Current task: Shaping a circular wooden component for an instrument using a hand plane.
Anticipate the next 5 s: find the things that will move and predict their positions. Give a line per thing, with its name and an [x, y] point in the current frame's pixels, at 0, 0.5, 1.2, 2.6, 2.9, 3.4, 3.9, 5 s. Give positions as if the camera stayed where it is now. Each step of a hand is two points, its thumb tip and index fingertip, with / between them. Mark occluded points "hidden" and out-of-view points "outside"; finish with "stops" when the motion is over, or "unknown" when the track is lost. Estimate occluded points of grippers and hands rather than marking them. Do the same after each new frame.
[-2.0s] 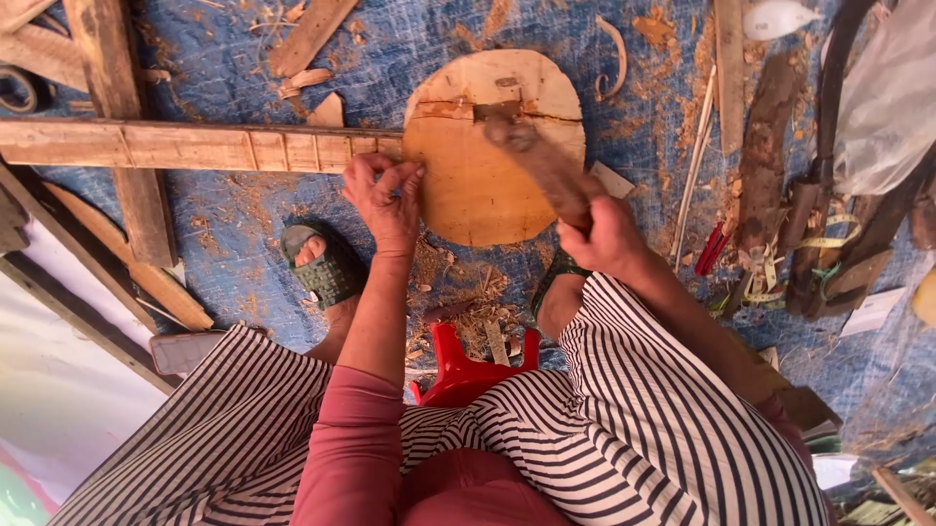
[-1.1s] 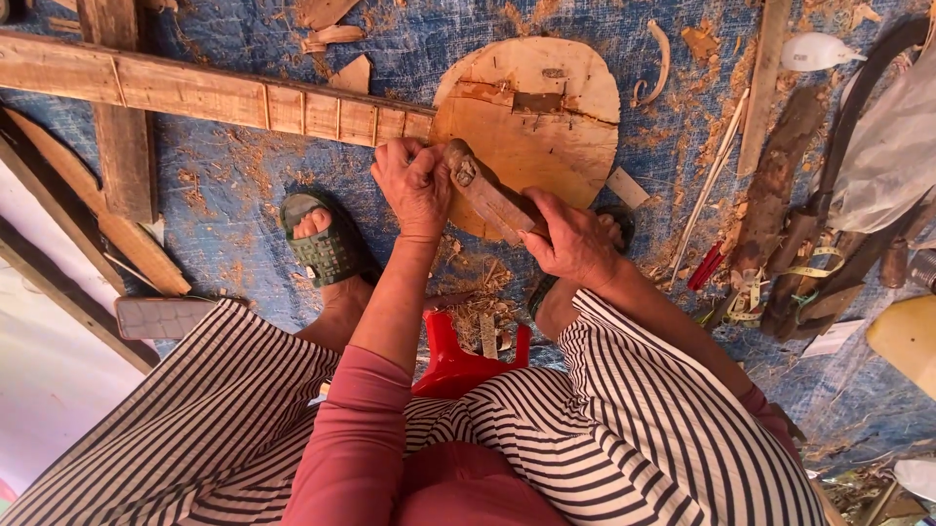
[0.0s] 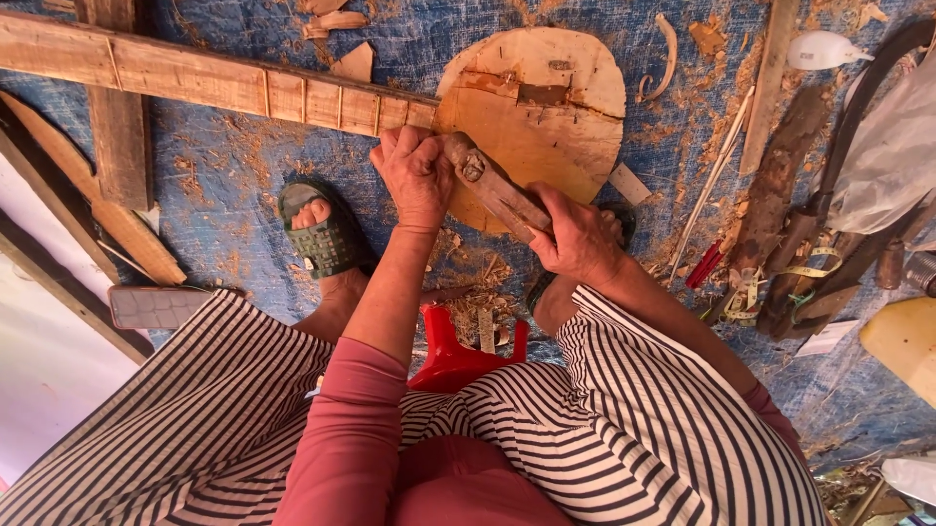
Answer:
rusty claw hammer: [497, 188] [496, 180] [507, 184] [513, 174] [490, 183] [501, 189] [495, 176] [510, 185]
left hand: [446, 138]/[447, 156] [446, 141]/[448, 156] [451, 148]/[450, 144] [451, 141]/[450, 142] [450, 136]/[449, 149] [442, 142]/[443, 154] [448, 143]/[446, 151] [441, 136]/[415, 136]

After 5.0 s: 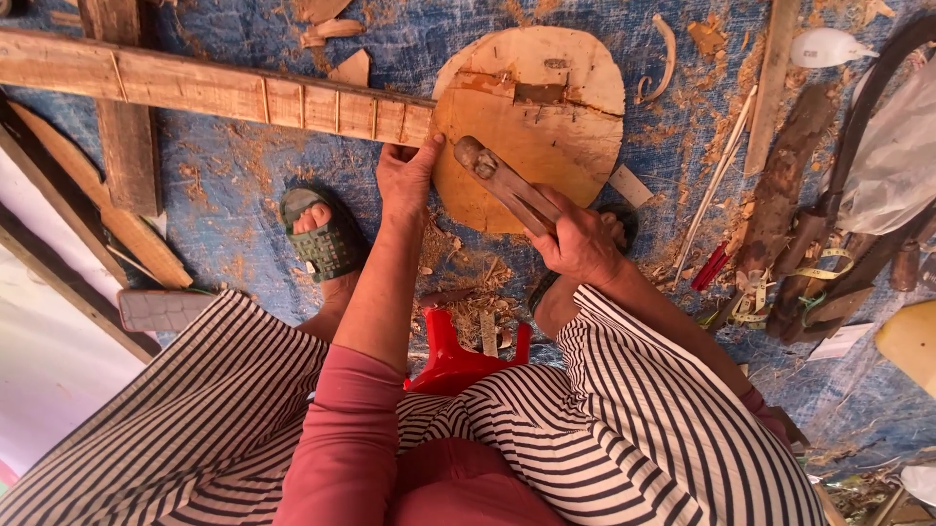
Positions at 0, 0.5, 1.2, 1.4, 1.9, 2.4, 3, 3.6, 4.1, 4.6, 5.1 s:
rusty claw hammer: [507, 187] [527, 168] [501, 176] [497, 176] [496, 174] [489, 180] [508, 168] [590, 155] [701, 178] [592, 181] [530, 197]
left hand: [440, 139]/[414, 139] [426, 153]/[387, 142] [449, 147]/[444, 152] [448, 147]/[443, 154] [445, 147]/[442, 154] [442, 150]/[443, 158] [448, 145]/[447, 145] [477, 143]/[476, 143] [419, 126]/[428, 120] [428, 135]/[433, 130] [442, 142]/[445, 143]
right hand: [527, 229]/[534, 190] [534, 218]/[547, 175] [521, 219]/[528, 176] [521, 221]/[526, 176] [520, 216]/[522, 176] [518, 220]/[520, 176] [537, 210]/[535, 169] [575, 210]/[603, 168] [680, 241]/[703, 180] [541, 231]/[579, 192] [494, 245]/[537, 210]

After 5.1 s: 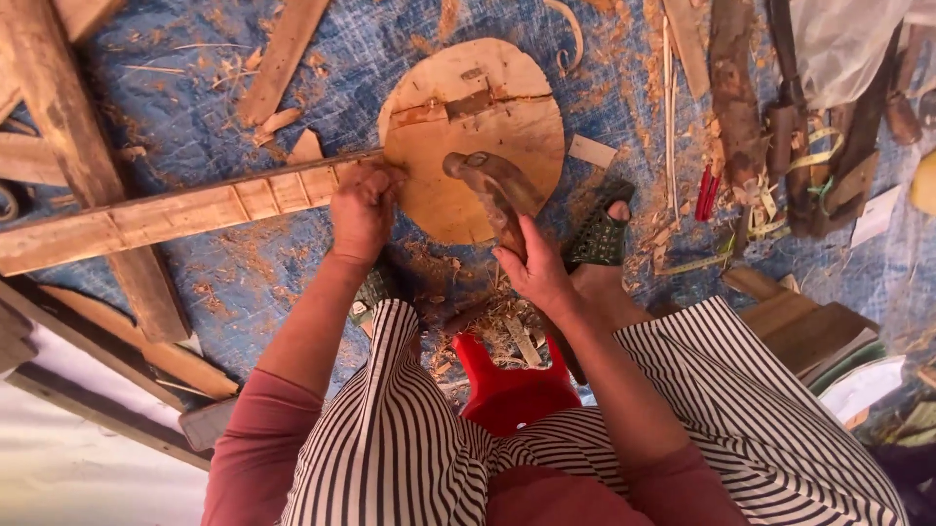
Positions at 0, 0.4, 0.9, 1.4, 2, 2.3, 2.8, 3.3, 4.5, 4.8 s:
rusty claw hammer: [502, 193] [488, 188] [471, 195] [459, 201] [459, 206] [467, 203] [461, 199] [465, 210] [467, 199] [454, 201]
left hand: [405, 177]/[408, 177] [404, 174]/[403, 178] [411, 175]/[405, 178] [407, 173]/[402, 186] [409, 179]/[401, 190] [410, 175]/[406, 182] [407, 174]/[400, 188] [406, 175]/[404, 183] [394, 195]/[387, 202] [411, 188]/[382, 192]
right hand: [487, 249]/[513, 202] [490, 247]/[505, 201] [481, 245]/[492, 199] [470, 248]/[478, 204] [467, 250]/[476, 208] [468, 257]/[484, 211] [473, 250]/[480, 209] [471, 251]/[475, 211] [481, 250]/[489, 208] [469, 245]/[477, 203]

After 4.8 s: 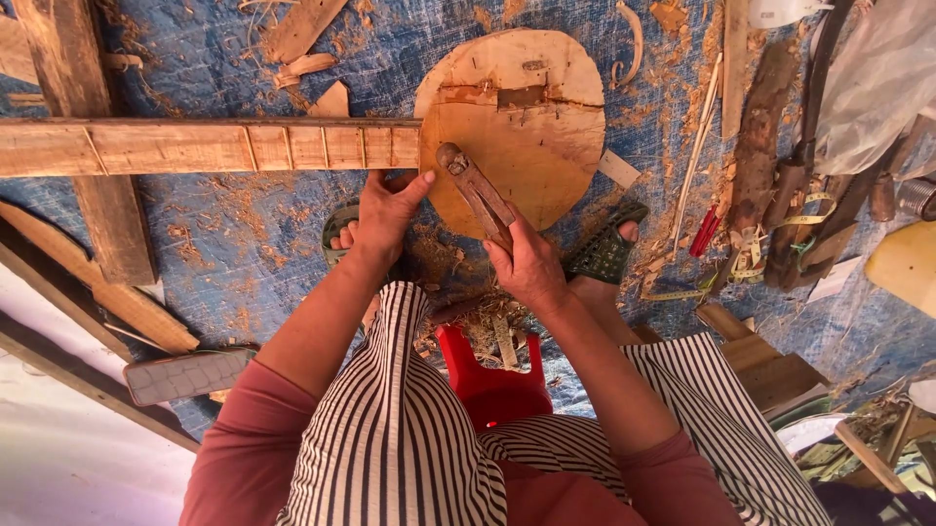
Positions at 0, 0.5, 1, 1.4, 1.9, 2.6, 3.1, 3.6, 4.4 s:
rusty claw hammer: [480, 193] [485, 200] [506, 191] [502, 190] [488, 195] [484, 201] [490, 201] [497, 204] [508, 193]
left hand: [437, 170]/[399, 165] [434, 156]/[412, 168] [421, 183]/[415, 177] [443, 160]/[440, 159] [438, 157]/[435, 160] [436, 157]/[434, 164] [439, 169]/[417, 115] [437, 168]/[417, 115] [429, 168]/[415, 140]
right hand: [486, 242]/[503, 200] [488, 251]/[506, 211] [502, 248]/[524, 206] [500, 248]/[522, 206] [488, 250]/[504, 209] [485, 247]/[503, 207] [493, 257]/[511, 236] [494, 259]/[513, 220] [505, 252]/[532, 206]

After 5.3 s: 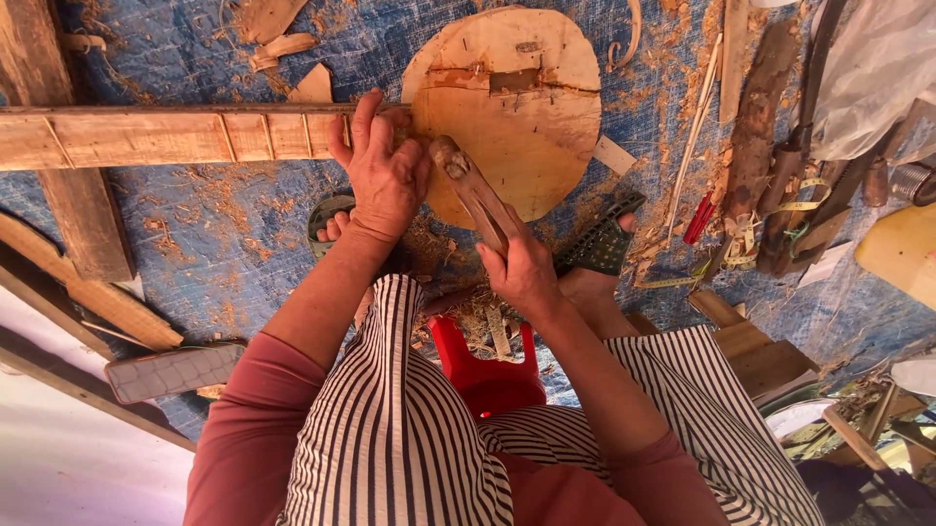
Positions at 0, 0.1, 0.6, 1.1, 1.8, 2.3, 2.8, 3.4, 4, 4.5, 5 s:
rusty claw hammer: [477, 191] [479, 184] [500, 195] [484, 186] [500, 205] [475, 188] [471, 184] [465, 191] [514, 178] [499, 180] [489, 180]
left hand: [425, 141]/[415, 156] [425, 139]/[415, 161] [420, 151]/[409, 153] [415, 154]/[397, 160] [426, 156]/[398, 159] [426, 153]/[399, 159] [429, 153]/[405, 158] [429, 153]/[406, 155] [426, 166]/[419, 154] [426, 136]/[424, 146] [416, 154]/[416, 130]
right hand: [481, 248]/[503, 208] [481, 239]/[499, 196] [489, 249]/[514, 208] [489, 250]/[510, 213] [488, 256]/[505, 213] [478, 238]/[492, 201] [477, 243]/[498, 201] [485, 240]/[496, 195] [506, 245]/[533, 201] [498, 245]/[524, 203] [492, 245]/[512, 205]

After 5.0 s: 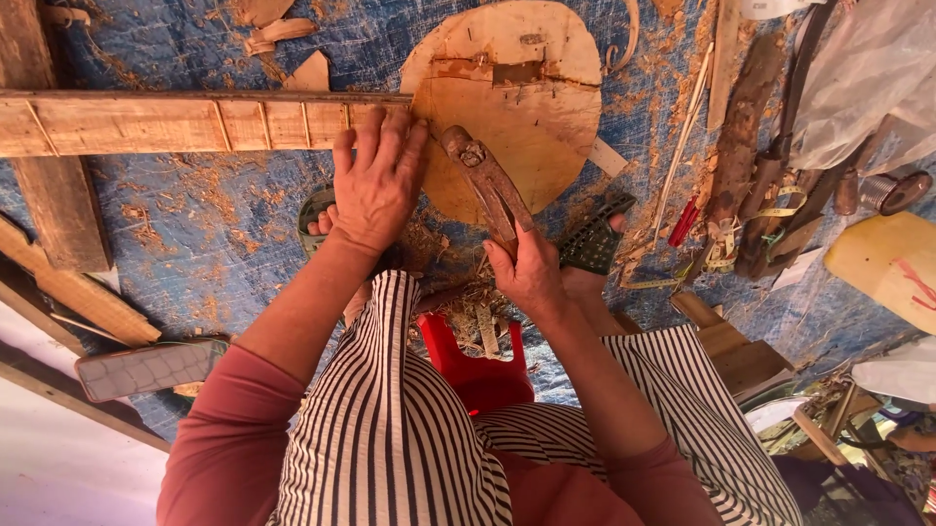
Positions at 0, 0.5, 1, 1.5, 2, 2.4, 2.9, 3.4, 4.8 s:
rusty claw hammer: [488, 180] [487, 183] [477, 182] [473, 178] [521, 181] [519, 176] [493, 179] [479, 178] [520, 172]
left hand: [418, 150]/[419, 126] [403, 179]/[390, 181] [424, 142]/[408, 159] [432, 141]/[414, 153] [431, 146]/[411, 155] [427, 146]/[419, 142] [433, 136]/[431, 141] [428, 137]/[424, 149] [434, 171]/[414, 167]

